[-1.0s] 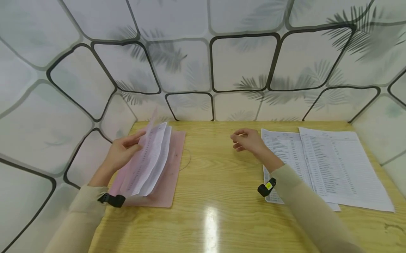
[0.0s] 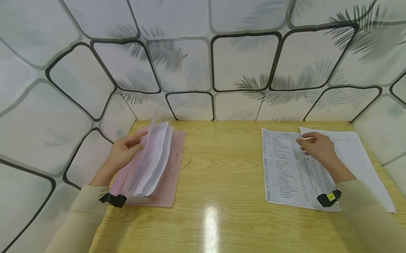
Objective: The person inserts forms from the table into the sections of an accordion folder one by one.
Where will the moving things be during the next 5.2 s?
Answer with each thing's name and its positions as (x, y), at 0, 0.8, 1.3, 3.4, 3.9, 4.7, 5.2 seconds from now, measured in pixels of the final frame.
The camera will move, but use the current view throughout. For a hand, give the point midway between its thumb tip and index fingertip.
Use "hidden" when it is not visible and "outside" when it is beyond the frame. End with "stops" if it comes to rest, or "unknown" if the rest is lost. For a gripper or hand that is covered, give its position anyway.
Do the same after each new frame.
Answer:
white printed form: (348, 163) (348, 163) (339, 169) hidden hidden (274, 154) (260, 154)
right hand: (299, 137) (341, 152) (350, 158) unknown

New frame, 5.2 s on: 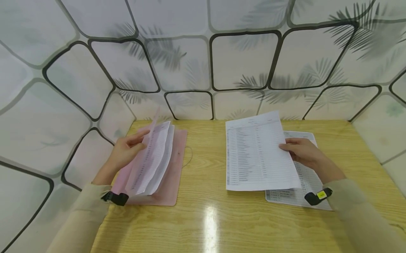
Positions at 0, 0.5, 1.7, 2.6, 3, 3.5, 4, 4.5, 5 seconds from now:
white printed form: (259, 153) (238, 155) (208, 159) (196, 156) (190, 157) (186, 158) (184, 159) (180, 160) (178, 160)
right hand: (278, 145) (257, 144) (226, 147) (213, 144) (207, 146) (200, 148) (196, 149) (192, 154) (189, 152)

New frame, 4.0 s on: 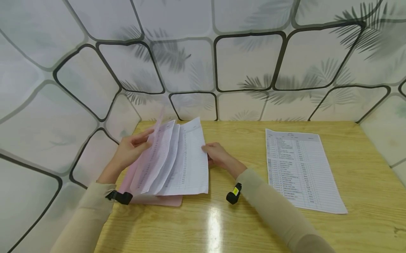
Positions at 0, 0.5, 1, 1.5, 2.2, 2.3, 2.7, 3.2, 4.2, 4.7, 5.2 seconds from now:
white printed form: (188, 160) (184, 161) (182, 160) (179, 161) (175, 162) (175, 162) (174, 163) (173, 163) hidden hidden hidden
right hand: (200, 150) (196, 155) (193, 153) (187, 153) (182, 154) (182, 154) (181, 155) (179, 157) (191, 150) (210, 143) (234, 139)

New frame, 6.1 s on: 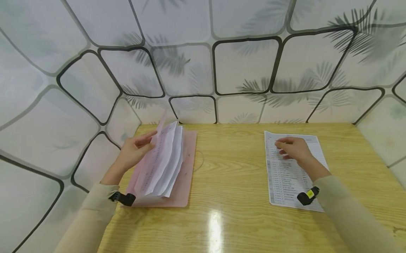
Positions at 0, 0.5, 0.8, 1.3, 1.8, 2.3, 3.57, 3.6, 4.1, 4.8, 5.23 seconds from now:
white printed form: (298, 171) (298, 171) (298, 171) (298, 171) (299, 171) (294, 171) (270, 165) (269, 165) (249, 164) (224, 166) (215, 164)
right hand: (275, 142) (297, 146) (309, 148) (321, 153) (320, 159) (319, 157) (291, 150) (290, 150) (268, 147) (242, 147) (233, 144)

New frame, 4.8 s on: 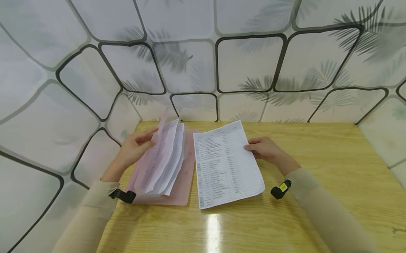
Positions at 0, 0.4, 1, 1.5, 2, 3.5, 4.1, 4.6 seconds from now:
white printed form: (226, 165) (217, 163) (209, 158) (208, 155) (199, 161) (188, 164) stops
right hand: (243, 146) (234, 143) (227, 138) (227, 137) (213, 146) (193, 153) (189, 152) (200, 149)

